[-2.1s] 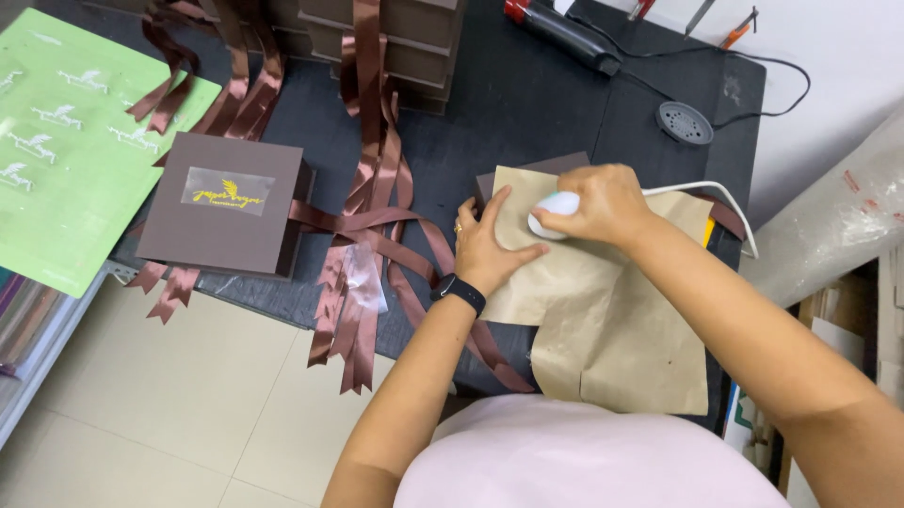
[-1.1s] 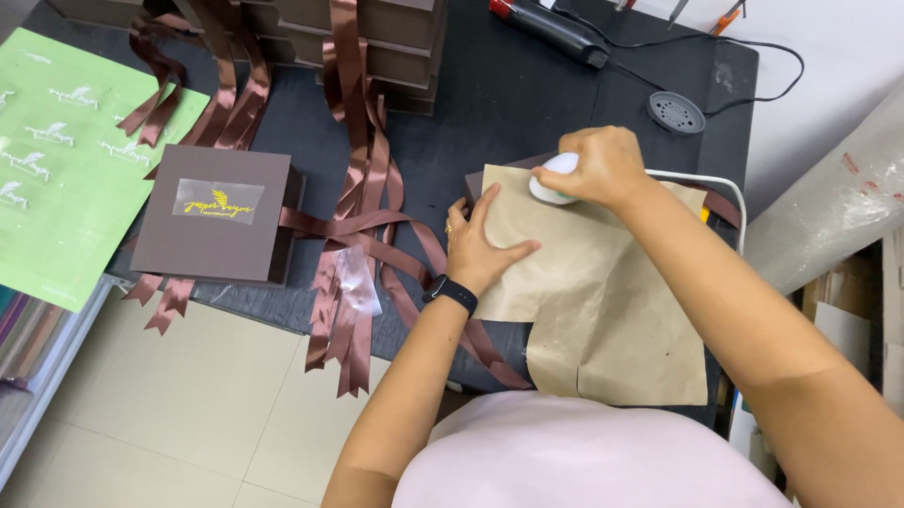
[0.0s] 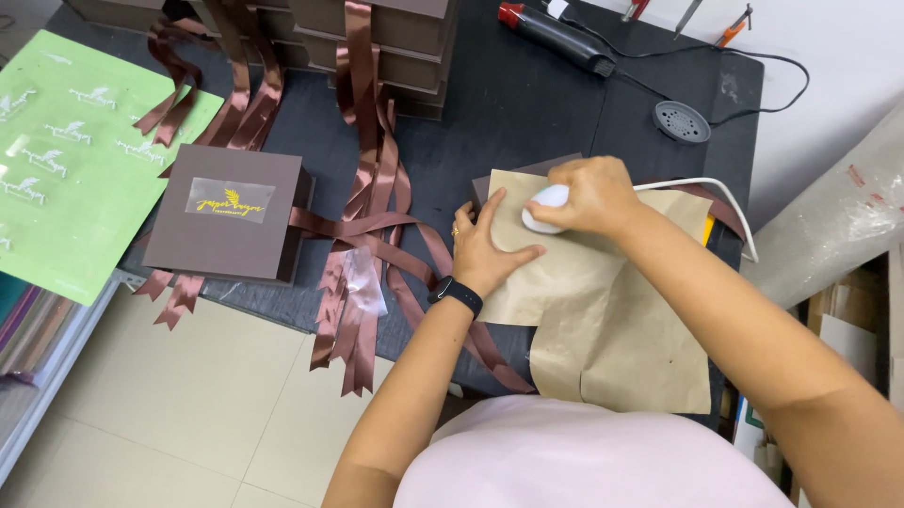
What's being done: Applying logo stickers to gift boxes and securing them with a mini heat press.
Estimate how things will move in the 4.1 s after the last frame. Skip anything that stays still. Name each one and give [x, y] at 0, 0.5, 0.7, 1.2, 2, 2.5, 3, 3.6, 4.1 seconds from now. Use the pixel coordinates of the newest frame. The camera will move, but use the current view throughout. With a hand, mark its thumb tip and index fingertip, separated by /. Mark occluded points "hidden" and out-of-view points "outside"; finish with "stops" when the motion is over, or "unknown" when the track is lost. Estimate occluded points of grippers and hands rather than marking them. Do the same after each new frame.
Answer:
white and teal mini heat press: [558, 207] [569, 221] [588, 198] [579, 202] [537, 205] [556, 205] [585, 202] [552, 220] [679, 145]
left hand: [545, 253]/[503, 189] [544, 256]/[503, 192] [544, 255]/[504, 192] [544, 254]/[503, 190] [543, 249]/[498, 185] [545, 253]/[498, 187] [544, 253]/[496, 188] [545, 254]/[497, 188] [517, 233]/[473, 200]
right hand: [525, 205]/[557, 200] [541, 222]/[569, 213] [557, 190]/[594, 189] [548, 195]/[583, 192] [505, 208]/[535, 198] [529, 210]/[556, 199] [561, 203]/[590, 195] [528, 221]/[557, 211] [668, 111]/[693, 121]

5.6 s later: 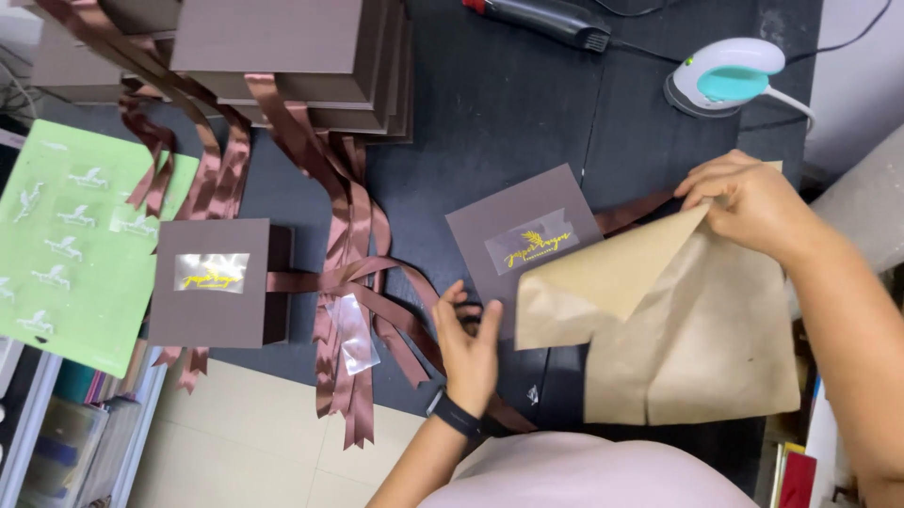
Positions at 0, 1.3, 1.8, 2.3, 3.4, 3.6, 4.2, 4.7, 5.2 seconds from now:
tan protective sheet: [675, 308] [605, 139] [565, 158] stops
brown gift box with gold logo and ribbon: [528, 244] [528, 244] [544, 240] [522, 271] [343, 287] [354, 281] [212, 273] [208, 276] [204, 278]
brown gift box with gold logo and ribbon: [215, 282] [215, 282] [215, 282] [215, 282] [226, 280] [215, 282] outside [193, 307] [336, 265]
clear logo transfer film: [210, 272] [210, 272] [210, 272] [210, 272] [210, 272] [210, 272] outside [174, 294] [321, 252]
left hand: [493, 304]/[462, 283] [426, 297]/[403, 279] [319, 317]/[362, 354] [463, 350]/[445, 286] [170, 324]/[160, 320] [156, 337]/[142, 322] outside [55, 430]/[91, 348] [222, 360]/[238, 313]
right hand: [718, 211]/[685, 218] [627, 214]/[632, 215] [590, 269]/[622, 268] [595, 291]/[616, 277] [381, 314]/[397, 290] [395, 309]/[411, 283] [241, 305]/[278, 266] [362, 305]/[351, 264] [411, 279]/[421, 232]

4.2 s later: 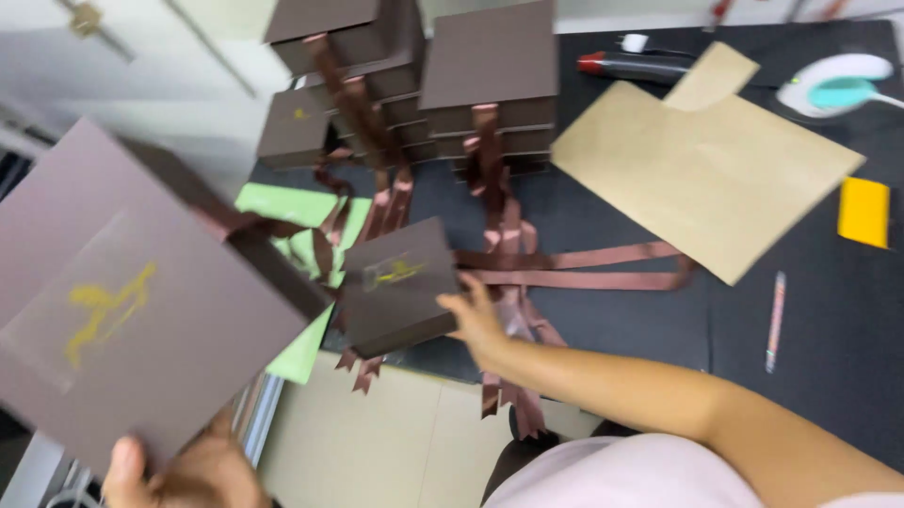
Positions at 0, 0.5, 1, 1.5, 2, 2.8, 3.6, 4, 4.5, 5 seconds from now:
brown gift box with gold logo and ribbon: [400, 285] [391, 291] [382, 297] stops
brown gift box with gold logo and ribbon: [127, 303] [446, 275] [549, 241] [622, 284] [688, 310] [703, 309] stops
pink weeding pen: [775, 322] [775, 322] [775, 322] [775, 322] [791, 262] [782, 247] [781, 298] stops
clear logo transfer film: [88, 303] [449, 258] [560, 221] [638, 263] [701, 293] [719, 283] [696, 289] [703, 292] [711, 289] [727, 291]
left hand: [125, 444]/[85, 383] [389, 348]/[386, 301] [498, 299]/[495, 271] [594, 322]/[575, 298] [693, 356]/[629, 323] [712, 322]/[679, 265] [677, 297]/[669, 260] [672, 285]/[680, 277] stops
right hand: [441, 300]/[457, 274] [534, 304]/[523, 267] [594, 265]/[594, 229] [713, 347]/[711, 337] [815, 292]/[798, 274] [812, 258]/[796, 239] [702, 281]/[692, 274] [706, 287]/[704, 292] [721, 291]/[712, 300] [743, 289]/[734, 302]

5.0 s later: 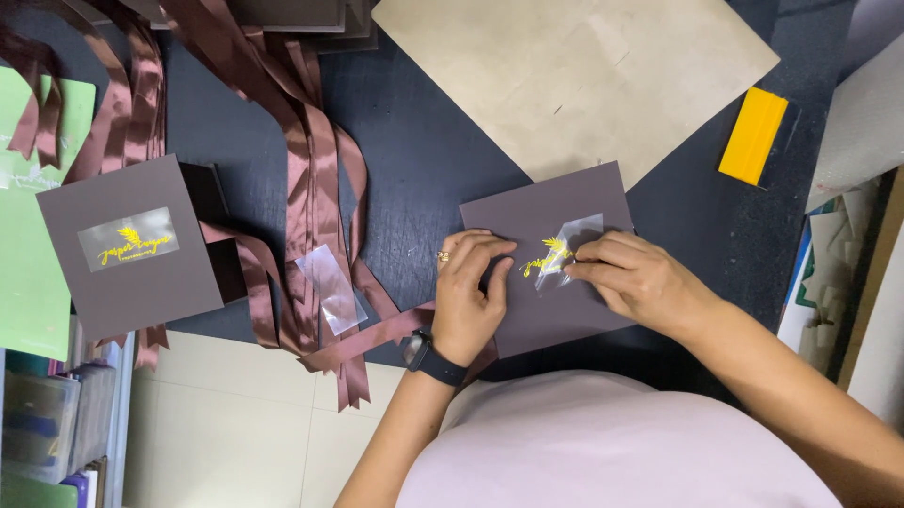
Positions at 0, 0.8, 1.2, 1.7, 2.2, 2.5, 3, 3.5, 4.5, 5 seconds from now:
tan protective sheet: [573, 68] [573, 68] [573, 68] [573, 68] [573, 68] [573, 68] [573, 68] [573, 68] [573, 68] [589, 43]
clear logo transfer film: [568, 254] [580, 266] [602, 270] [596, 283] [608, 251] [600, 232] [597, 231] [611, 224] [332, 284] [329, 290]
left hand: [509, 257]/[516, 246] [505, 255]/[514, 248] [501, 256]/[514, 256] [515, 274]/[533, 266] [572, 311]/[604, 270] [551, 294]/[575, 275] [571, 294]/[587, 264] [570, 299]/[584, 265] [344, 309]/[277, 270] [555, 381]/[573, 319]
right hand: [580, 264]/[570, 275] [608, 281]/[602, 292] [648, 295]/[632, 296] [630, 306]/[618, 303] [587, 295]/[632, 216] [598, 249]/[610, 198] [605, 241]/[611, 193] [637, 232]/[649, 175] [663, 242]/[659, 227] [684, 84]/[718, 26]

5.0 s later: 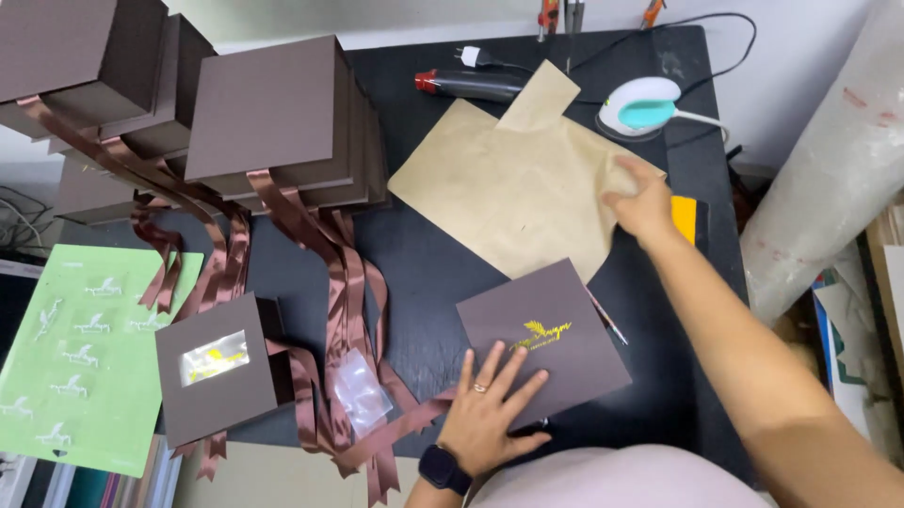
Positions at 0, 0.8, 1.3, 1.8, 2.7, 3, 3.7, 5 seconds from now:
white and teal mini heat press: [638, 109] [638, 109] [638, 109] [631, 112] [544, 312] [537, 316] [535, 311] [564, 309]
tan protective sheet: [530, 181] [625, 259] [636, 327] [626, 316] [626, 316] [626, 316] [626, 316] [608, 342]
left hand: [546, 436]/[547, 373] [499, 311]/[521, 269] [564, 386]/[578, 372] [560, 378]/[568, 363] [551, 393]/[557, 378] [551, 396]/[558, 378] [548, 396]/[553, 380] [546, 397]/[552, 383]
right hand: [606, 196]/[617, 158] [746, 241]/[741, 218] [814, 303]/[825, 300] [605, 96]/[641, 85] [521, 317]/[551, 307] [512, 318]/[543, 309] [510, 312]/[540, 300] [540, 311]/[572, 294]

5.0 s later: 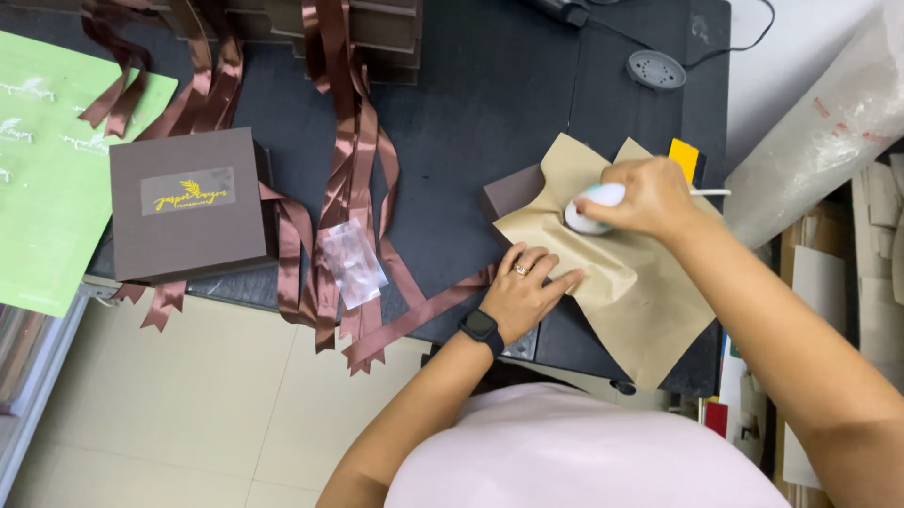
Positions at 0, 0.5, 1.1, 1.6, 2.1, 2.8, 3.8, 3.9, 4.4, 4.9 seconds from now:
white and teal mini heat press: [600, 207] [612, 195] [589, 194] [592, 183] [586, 194] [571, 208] [619, 195] [644, 155] [666, 58] [666, 54]
tan protective sheet: [617, 257] [625, 250] [625, 250] [625, 250] [625, 250] [625, 250] [625, 250] [625, 250] [666, 242] [691, 267]
left hand: [567, 287]/[577, 274] [569, 254]/[547, 202] [567, 263]/[541, 184] [567, 262]/[540, 183] [567, 265]/[538, 183] [570, 262]/[537, 178] [552, 260]/[509, 228] [548, 259]/[514, 228] [618, 286]/[629, 277] [639, 326]/[652, 328]
right hand: [577, 207]/[608, 197] [591, 196]/[623, 188] [561, 191]/[590, 189] [570, 180]/[597, 174] [558, 193]/[585, 184] [537, 207]/[570, 202] [588, 193]/[616, 189] [616, 152]/[641, 145] [648, 32]/[673, 30] [663, 50]/[686, 42]

